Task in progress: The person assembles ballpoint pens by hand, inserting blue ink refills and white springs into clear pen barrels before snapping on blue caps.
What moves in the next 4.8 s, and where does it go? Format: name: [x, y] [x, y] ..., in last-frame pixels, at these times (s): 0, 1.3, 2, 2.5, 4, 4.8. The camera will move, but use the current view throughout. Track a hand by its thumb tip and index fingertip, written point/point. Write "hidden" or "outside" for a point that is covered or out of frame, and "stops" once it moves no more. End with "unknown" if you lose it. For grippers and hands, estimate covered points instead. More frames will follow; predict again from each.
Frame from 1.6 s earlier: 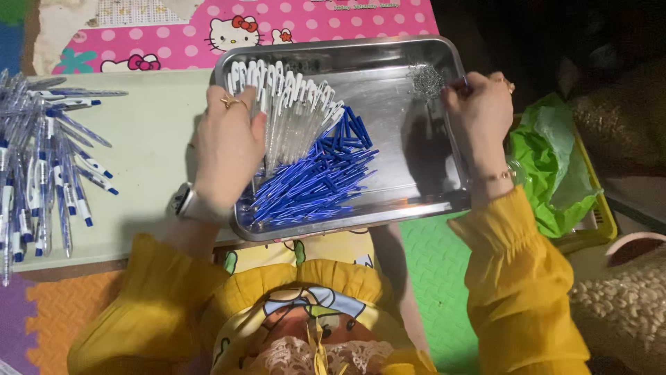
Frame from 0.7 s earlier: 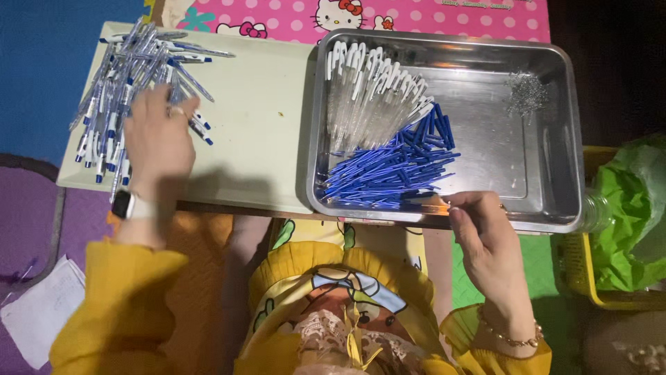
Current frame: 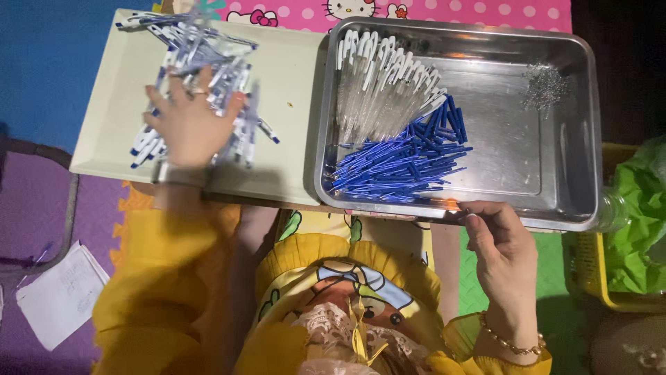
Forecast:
pile of ballpoint pens: [203, 94] [249, 103] stops
clear pen with white clip: hidden [291, 147] [354, 213] [362, 218] [392, 201] [410, 162]
left hand: [239, 88]/[204, 63] [282, 168]/[273, 169] [342, 169]/[355, 161] [360, 183]/[367, 176] [380, 208]/[386, 197] [428, 138]/[414, 155]
right hand: [473, 215]/[465, 212] [457, 227]/[452, 223] [381, 208]/[378, 196] [377, 213]/[376, 207] [442, 178]/[434, 176] [455, 164]/[424, 162]

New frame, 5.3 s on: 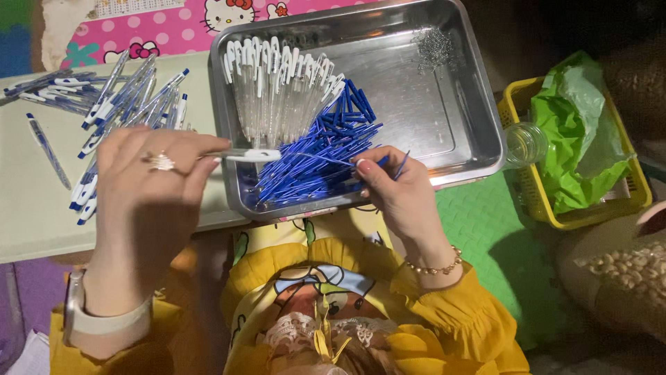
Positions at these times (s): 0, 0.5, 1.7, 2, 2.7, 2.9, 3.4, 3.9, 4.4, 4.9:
clear pen with white clip: [229, 154] [269, 150] [275, 156] [228, 64] hidden hidden hidden hidden hidden hidden
clear pen with white clip: hidden hidden hidden hidden hidden hidden [175, 160] [217, 174] [273, 195] [280, 197]
blue ink refill: [328, 159] [320, 158] [311, 168] hidden hidden hidden hidden hidden hidden hidden
left hand: [209, 154]/[225, 149] [278, 160]/[271, 167] [283, 164]/[278, 172] [234, 73]/[231, 90] [191, 100]/[164, 71] [114, 143]/[104, 117] [192, 166]/[169, 159] [202, 164]/[207, 169] [280, 206]/[257, 157] [292, 210]/[291, 181]
right hand: [360, 164]/[357, 162] [351, 157]/[351, 159] [307, 168]/[307, 167] [376, 150]/[376, 147] [459, 42]/[463, 49] [436, 91]/[418, 92] [382, 175]/[373, 164] [282, 198]/[275, 191] [313, 165]/[308, 154] [297, 181]/[294, 167]

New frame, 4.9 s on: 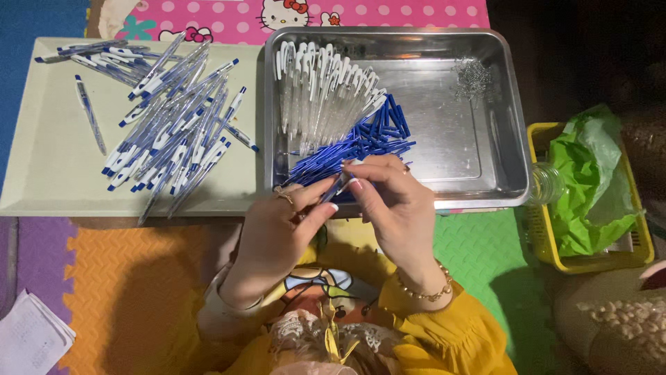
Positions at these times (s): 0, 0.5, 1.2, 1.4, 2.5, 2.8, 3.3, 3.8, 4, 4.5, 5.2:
clear pen with white clip: [328, 194] [327, 193] [329, 189] [330, 192] [342, 152] [303, 143] [306, 159] [327, 158] [324, 149] [284, 57] hidden
left hand: [334, 208]/[336, 181] [329, 198]/[332, 191] [329, 199]/[325, 177] [329, 203]/[325, 184] [355, 130]/[316, 157] [267, 135]/[301, 124] [316, 164]/[313, 155] [332, 166]/[326, 173] [332, 152]/[331, 175] [309, 73]/[272, 51] [199, 164]/[202, 151]
right hand: [352, 180]/[350, 167] [349, 193]/[350, 180] [345, 188]/[342, 181] [345, 194]/[344, 184] [377, 152]/[353, 153] [364, 172]/[360, 169] [367, 174]/[367, 171] [348, 172]/[347, 161] [361, 176]/[362, 172] [483, 108]/[493, 116] [377, 199]/[364, 181]

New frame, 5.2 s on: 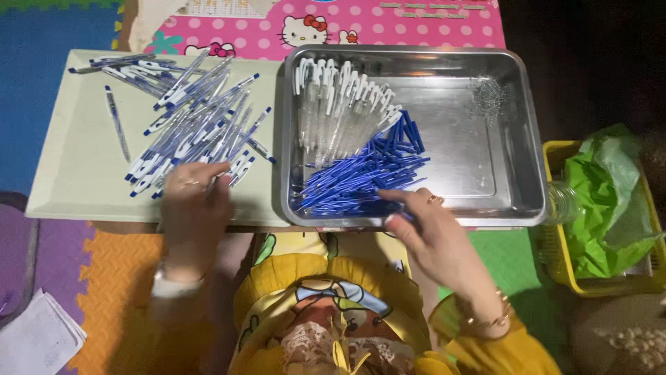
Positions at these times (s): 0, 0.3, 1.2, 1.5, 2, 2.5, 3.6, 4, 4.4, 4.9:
clear pen with white clip: hidden [241, 136] [338, 217] [342, 215] [334, 211] [346, 222] [342, 186] [315, 198] [356, 168] [342, 161]
blue ink refill: hidden hidden hidden hidden hidden hidden hidden [363, 183] [358, 185] [413, 164]
left hand: [220, 175]/[224, 162] [238, 157]/[230, 147] [319, 242]/[335, 221] [322, 242]/[334, 220] [321, 237]/[326, 209] [324, 248]/[338, 231] [319, 186]/[339, 186] [274, 202]/[306, 193] [354, 194]/[353, 186] [344, 184]/[338, 181]
right hand: [394, 216]/[380, 197] [381, 227]/[378, 232] [361, 215]/[357, 205] [362, 214]/[356, 209] [356, 208]/[351, 200] [382, 191]/[367, 183] [390, 184]/[386, 194] [393, 175]/[391, 183] [366, 183]/[367, 184] [391, 171]/[397, 166]

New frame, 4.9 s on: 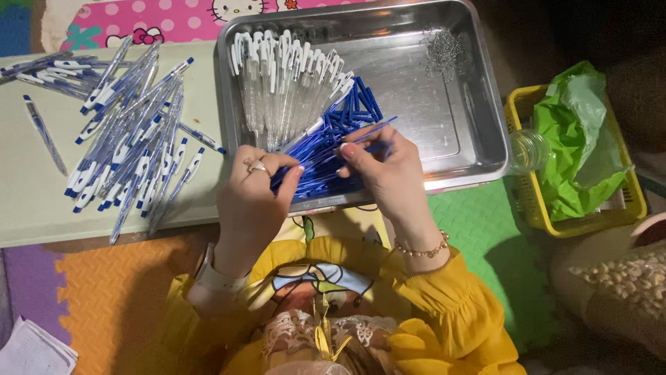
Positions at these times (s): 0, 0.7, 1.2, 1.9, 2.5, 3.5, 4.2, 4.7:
clear pen with white clip: [291, 144] [247, 82] hidden hidden hidden hidden hidden hidden
clear pen with white clip: hidden hidden [172, 126] [241, 163] [305, 197] [302, 189] [295, 190] [298, 205]
blue pen plunger: hidden hidden hidden hidden [323, 160] hidden hidden [385, 134]
left hand: [298, 168]/[290, 166] [273, 107]/[272, 88] [178, 150]/[166, 137] [224, 159]/[188, 130] [297, 203]/[309, 191] [300, 199]/[298, 183] [288, 201]/[294, 191] [277, 213]/[298, 217]
right hand: [341, 147]/[348, 140] [354, 155]/[359, 124] [360, 157]/[356, 132] [321, 179]/[320, 170] [328, 168]/[326, 156] [318, 190]/[316, 183] [327, 178]/[322, 163] [421, 117]/[392, 112]

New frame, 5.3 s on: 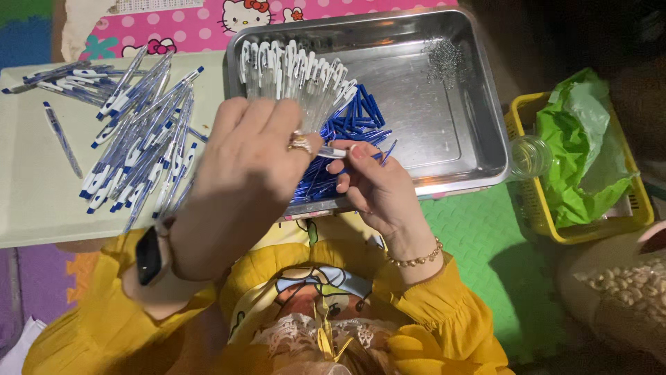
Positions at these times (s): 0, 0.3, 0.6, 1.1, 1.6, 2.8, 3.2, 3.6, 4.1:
clear pen with white clip: [312, 150] [234, 160] [251, 154] [246, 151] [306, 159] [233, 136] [249, 72] hidden hidden
left hand: [321, 132]/[288, 149] [221, 166]/[234, 148] [229, 165]/[246, 157] [253, 161]/[253, 170] [307, 170]/[307, 171] [235, 156]/[242, 145] [271, 99]/[264, 88] [288, 94]/[267, 66] [123, 166]/[120, 148]
right hand: [352, 151]/[336, 146] [345, 156]/[337, 148] [339, 155]/[333, 148] [335, 152]/[329, 143] [322, 175]/[321, 167] [359, 159]/[356, 150] [417, 125]/[423, 127] [469, 74]/[471, 74] [455, 68]/[435, 79]

